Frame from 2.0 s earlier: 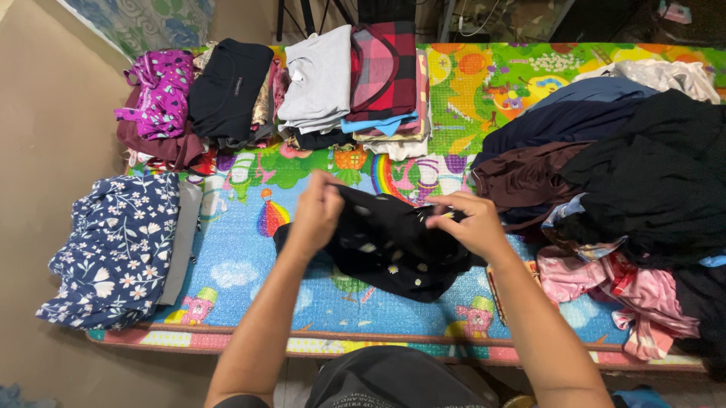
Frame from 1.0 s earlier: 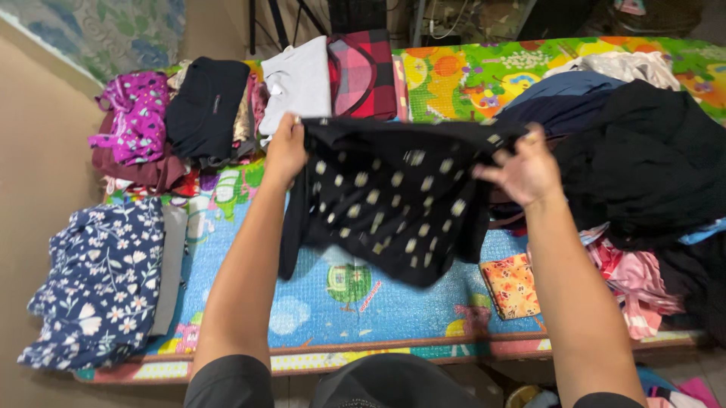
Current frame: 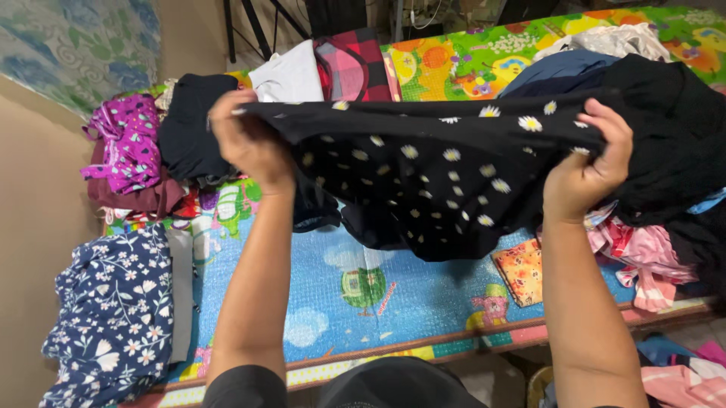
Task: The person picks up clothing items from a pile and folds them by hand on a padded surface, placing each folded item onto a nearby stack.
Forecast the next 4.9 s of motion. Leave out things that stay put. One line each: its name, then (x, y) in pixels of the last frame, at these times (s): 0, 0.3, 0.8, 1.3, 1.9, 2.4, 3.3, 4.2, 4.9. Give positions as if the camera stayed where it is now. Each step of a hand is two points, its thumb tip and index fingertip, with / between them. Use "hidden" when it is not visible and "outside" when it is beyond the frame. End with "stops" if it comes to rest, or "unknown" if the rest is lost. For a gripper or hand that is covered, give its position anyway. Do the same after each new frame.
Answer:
black daisy-print shirt: (425, 170) (429, 174) (451, 189) (468, 109) (352, 235) (345, 249) (349, 237) stops
left hand: (245, 99)/(247, 91) (237, 122)/(257, 112) (345, 145)/(347, 146) (300, 34)/(304, 25) (214, 223)/(215, 220) (281, 310)/(271, 333) (240, 311)/(243, 305) (258, 323)/(263, 320) (214, 287)/(232, 280)
right hand: (585, 128)/(587, 117) (611, 136)/(614, 129) (597, 135)/(598, 130) (592, 130)/(609, 112) (337, 321)/(330, 311) (426, 243)/(430, 241) (497, 188)/(498, 184) (461, 223)/(466, 225) (508, 157)/(512, 142)

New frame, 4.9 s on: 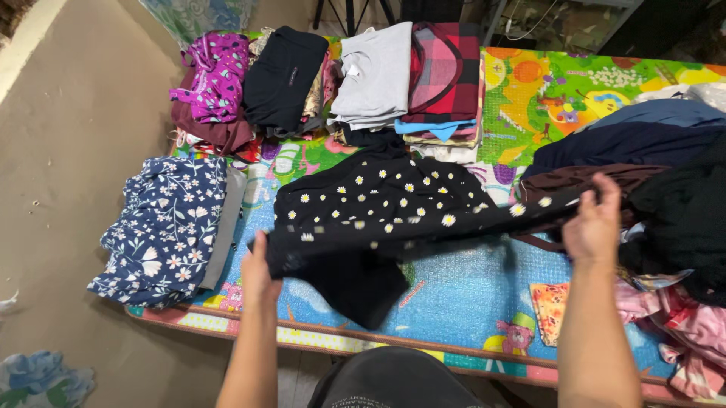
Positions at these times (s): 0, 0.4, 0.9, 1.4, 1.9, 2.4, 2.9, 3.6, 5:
black daisy-print shirt: (391, 227) (413, 207) (404, 229) (436, 130) (385, 229) (381, 236) (377, 226) (415, 149) (380, 244)
left hand: (258, 234)/(274, 232) (160, 207)/(173, 191) (247, 148)/(255, 144) (231, 122)/(243, 106) (272, 259)/(269, 265) (263, 274)/(270, 271) (219, 202)/(240, 204) (220, 142)/(231, 131) (286, 323)/(269, 315)
right hand: (580, 191)/(590, 178) (692, 196)/(710, 172) (571, 161)/(579, 152) (656, 151)/(686, 153) (510, 314)/(501, 306) (509, 331)/(502, 326) (602, 234)/(596, 237) (674, 182)/(652, 194) (510, 319)/(501, 318)

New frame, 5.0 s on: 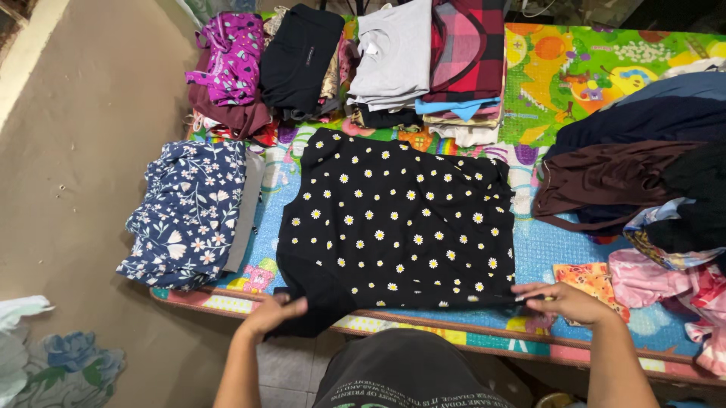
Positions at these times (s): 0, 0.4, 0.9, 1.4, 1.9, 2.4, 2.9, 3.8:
black daisy-print shirt: (397, 227) (399, 227) (398, 216) (407, 210) (404, 204) (407, 203) (404, 206) (435, 183)
left hand: (304, 304)/(286, 296) (278, 349)/(284, 342) (267, 180)/(270, 164) (308, 222)/(295, 221) (295, 250)/(297, 230) (286, 225)/(284, 231) (282, 209)/(278, 209) (257, 144)/(249, 126)
right hand: (530, 302)/(520, 301) (542, 283)/(531, 286) (540, 234)/(530, 231) (507, 237)/(521, 237) (511, 257)/(519, 252) (522, 267)/(528, 261) (539, 246)/(535, 247) (646, 167)/(659, 136)

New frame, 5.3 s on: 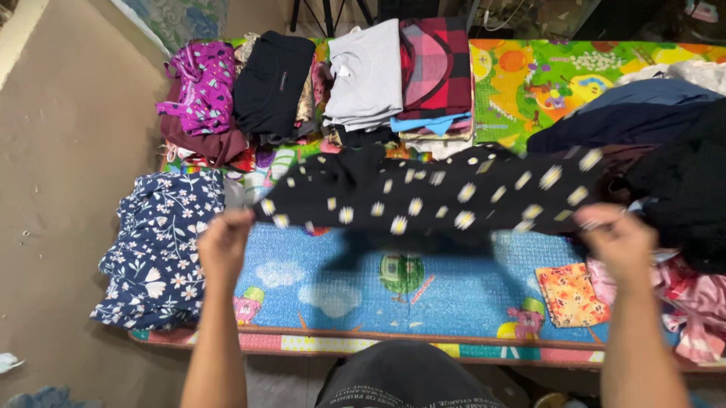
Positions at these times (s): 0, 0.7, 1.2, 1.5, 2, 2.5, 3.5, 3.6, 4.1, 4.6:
black daisy-print shirt: (420, 193) (392, 235) (392, 244) (390, 243) (395, 248) (388, 244) (391, 236) stops
left hand: (248, 221)/(248, 216) (273, 283)/(264, 278) (276, 294)/(272, 285) (331, 296)/(324, 273) (328, 279)/(322, 263) (344, 273)/(337, 247) (294, 179)/(286, 168) (296, 176)/(289, 166) (310, 175)/(304, 173) (320, 177)/(315, 172)
right hand: (585, 225)/(586, 218) (507, 293)/(512, 276) (501, 281)/(508, 270) (496, 257)/(490, 245) (487, 193)/(487, 188) (488, 172)/(493, 178) (415, 178)/(414, 168) (392, 185)/(390, 177) (356, 186)/(360, 175) (335, 287)/(320, 284)

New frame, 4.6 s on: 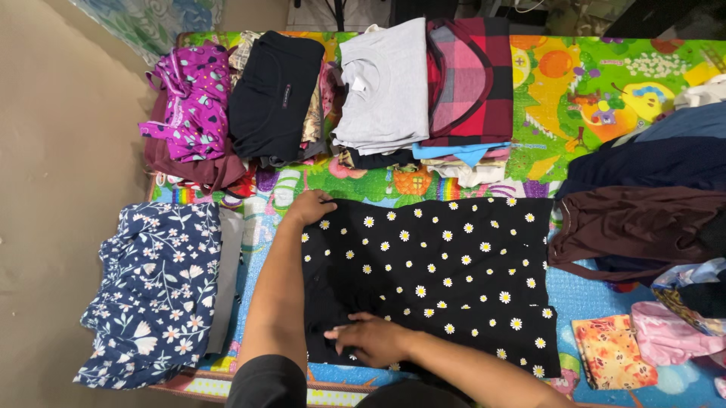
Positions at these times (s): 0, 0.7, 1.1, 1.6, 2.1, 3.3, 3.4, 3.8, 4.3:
black daisy-print shirt: (420, 286) (424, 287) (425, 283) (426, 283) (429, 284) (428, 324) (430, 322) (424, 321) (425, 317)
left hand: (334, 207)/(328, 199) (338, 212)/(351, 201) (342, 178)/(342, 169) (334, 177)/(346, 166) (340, 172)/(354, 160) (294, 320)/(294, 315) (300, 363)/(309, 350) (296, 279)/(286, 271) (298, 243)/(289, 250)
right hand: (358, 354)/(341, 352) (528, 210)/(530, 186) (533, 211)/(540, 202) (560, 200)/(555, 197) (562, 201)/(557, 197) (591, 287)/(570, 290) (577, 295)/(555, 298) (559, 304)/(560, 280) (560, 309)/(542, 271)

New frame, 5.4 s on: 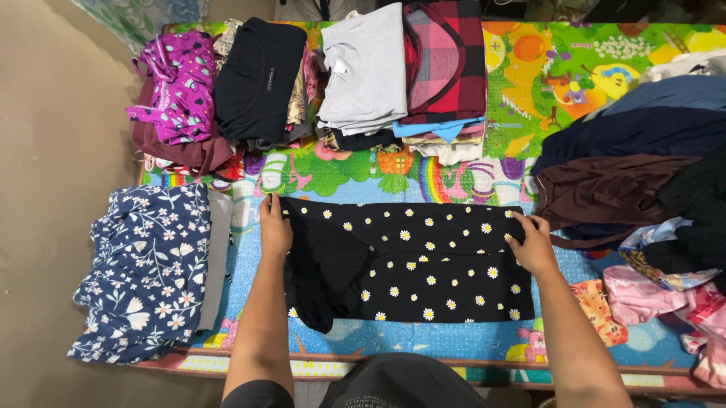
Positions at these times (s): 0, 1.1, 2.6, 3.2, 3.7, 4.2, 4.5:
left hand: (286, 221)/(274, 190) (328, 340)/(314, 322) (303, 238)/(296, 220) (294, 257)/(294, 239) (306, 265)/(304, 251) (298, 271)/(291, 230) (292, 280)/(296, 239)
right hand: (508, 240)/(514, 214) (324, 294)/(316, 267) (363, 247)/(372, 228) (373, 270)/(363, 241) (369, 260)/(363, 243) (374, 261)/(366, 218) (369, 268)/(370, 229)

